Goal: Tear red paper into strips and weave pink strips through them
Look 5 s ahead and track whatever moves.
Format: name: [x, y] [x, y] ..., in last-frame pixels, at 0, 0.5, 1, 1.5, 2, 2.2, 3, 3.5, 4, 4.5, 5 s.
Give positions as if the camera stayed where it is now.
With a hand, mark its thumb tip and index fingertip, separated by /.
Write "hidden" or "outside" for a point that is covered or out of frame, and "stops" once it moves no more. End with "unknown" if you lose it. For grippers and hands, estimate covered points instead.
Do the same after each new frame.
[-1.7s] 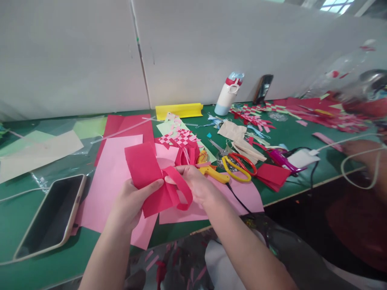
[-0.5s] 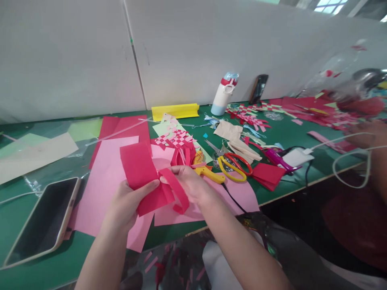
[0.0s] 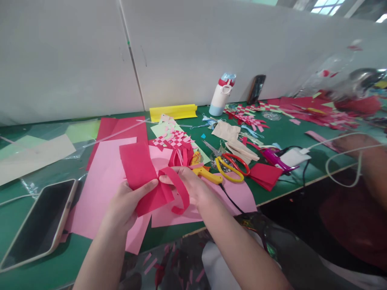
wide red paper piece: [143, 177] [142, 176] [141, 175] [142, 173] [142, 172] [142, 171] [140, 171] [140, 169] [140, 168] [136, 167] [135, 167]
narrow red paper strip: [180, 188] [174, 193] [167, 192] [178, 187] [185, 186] [183, 186] [171, 200] [183, 187] [173, 196] [181, 188] [184, 190]

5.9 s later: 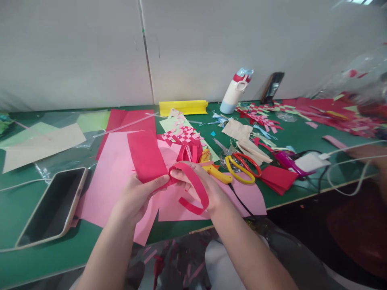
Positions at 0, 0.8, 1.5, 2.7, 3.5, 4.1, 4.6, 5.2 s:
wide red paper piece: [147, 159] [147, 156] [145, 154] [143, 154] [139, 153] [137, 153] [115, 156] [127, 189]
left hand: [172, 174]/[166, 169] [169, 172]/[165, 164] [169, 175]/[164, 173] [168, 173]/[165, 171] [168, 174]/[163, 172] [165, 174]/[161, 174] [128, 171]/[129, 184] [104, 219]/[94, 232]
right hand: [172, 171]/[173, 171] [171, 173]/[171, 170] [169, 172]/[172, 173] [169, 172]/[170, 173] [170, 172]/[168, 175] [170, 171]/[170, 174] [177, 166]/[177, 164] [176, 160]/[179, 159]

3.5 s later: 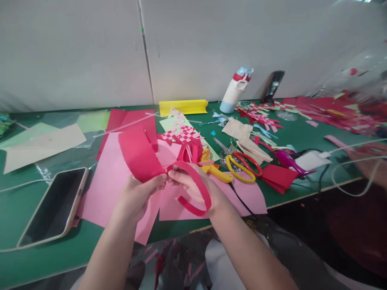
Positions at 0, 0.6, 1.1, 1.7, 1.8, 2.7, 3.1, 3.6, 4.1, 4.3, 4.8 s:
wide red paper piece: [140, 153] [138, 153] [118, 155] [129, 187] [128, 183] [119, 170] stops
narrow red paper strip: [204, 189] [206, 190] [199, 190] [196, 188] [199, 184] [144, 200] [132, 238] [137, 234] [162, 186] [168, 182] [165, 180]
left hand: [168, 173]/[164, 171] [165, 174]/[161, 173] [128, 171]/[130, 183] [105, 219]/[95, 232] [94, 208]/[85, 226] [86, 200]/[75, 222] [132, 196]/[140, 197] [146, 194]/[153, 193] [153, 208]/[153, 204] [150, 212]/[150, 203] [141, 208]/[141, 201]
right hand: [170, 171]/[168, 175] [170, 170]/[170, 174] [177, 166]/[178, 164] [176, 160]/[179, 158] [176, 161]/[178, 159] [161, 169]/[166, 169] [147, 175]/[147, 172] [146, 180]/[150, 183] [180, 151]/[183, 153] [191, 145]/[193, 147] [199, 143]/[201, 144]

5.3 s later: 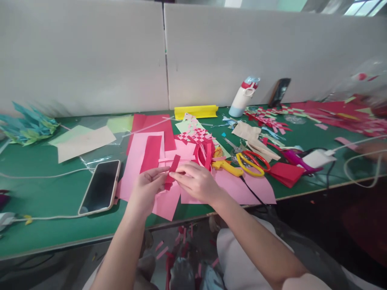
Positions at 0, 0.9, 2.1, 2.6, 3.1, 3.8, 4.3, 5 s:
narrow red paper strip: [172, 171] [185, 157] [188, 154] [186, 161] [184, 161] [181, 157] [181, 156] [179, 160]
left hand: [171, 174]/[170, 169] [171, 171]/[171, 165] [179, 173]/[178, 175] [178, 173]/[179, 179] [172, 175]/[172, 182] [162, 171]/[160, 172] [155, 169]/[153, 160] [160, 166]/[157, 169]
right hand: [178, 176]/[170, 175] [179, 162]/[183, 168] [182, 157]/[186, 164] [198, 146]/[200, 148] [202, 146]/[203, 147] [203, 147]/[204, 146] [206, 150]/[206, 148] [202, 155]/[202, 151]

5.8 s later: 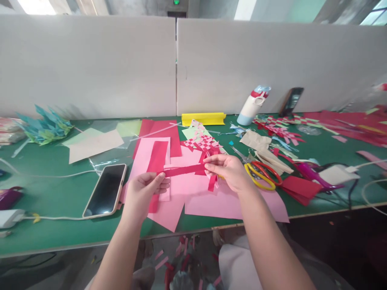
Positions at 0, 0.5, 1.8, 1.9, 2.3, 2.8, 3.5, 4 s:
narrow red paper strip: [184, 170] [184, 171] [185, 173] [187, 172] [226, 140] [220, 174] [209, 198] [213, 192]
left hand: [166, 173]/[166, 179] [165, 173]/[164, 180] [163, 174]/[163, 180] [161, 172]/[160, 175] [172, 173]/[171, 174] [213, 182]/[209, 196] [221, 179]/[222, 187] [222, 182]/[223, 188]
right hand: [205, 165]/[205, 162] [204, 165]/[205, 163] [207, 167]/[207, 163] [208, 168]/[208, 162] [230, 149]/[230, 149] [223, 160]/[219, 159] [218, 165]/[216, 175] [226, 159]/[219, 170]

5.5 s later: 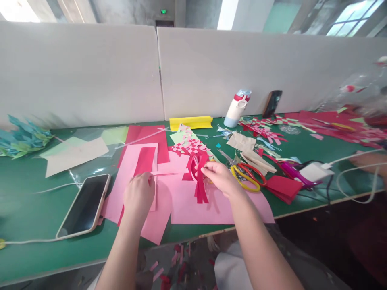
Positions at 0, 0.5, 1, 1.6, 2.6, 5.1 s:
narrow red paper strip: [201, 181] [186, 196] [187, 199] stops
pink paper strip: hidden hidden [192, 166] [168, 177] [148, 173] [177, 175]
pink paper strip: [169, 172] [169, 172] [169, 172] [169, 172] [169, 172] [157, 178]
left hand: [154, 177]/[156, 178] [161, 182]/[161, 178] [162, 179]/[160, 180] [148, 169]/[156, 173] [124, 172]/[127, 175] [144, 180]/[143, 180]
right hand: [200, 168]/[203, 175] [184, 185]/[181, 184] [195, 176]/[195, 178] [175, 185]/[178, 185] [168, 173]/[171, 175] [177, 156]/[174, 159]

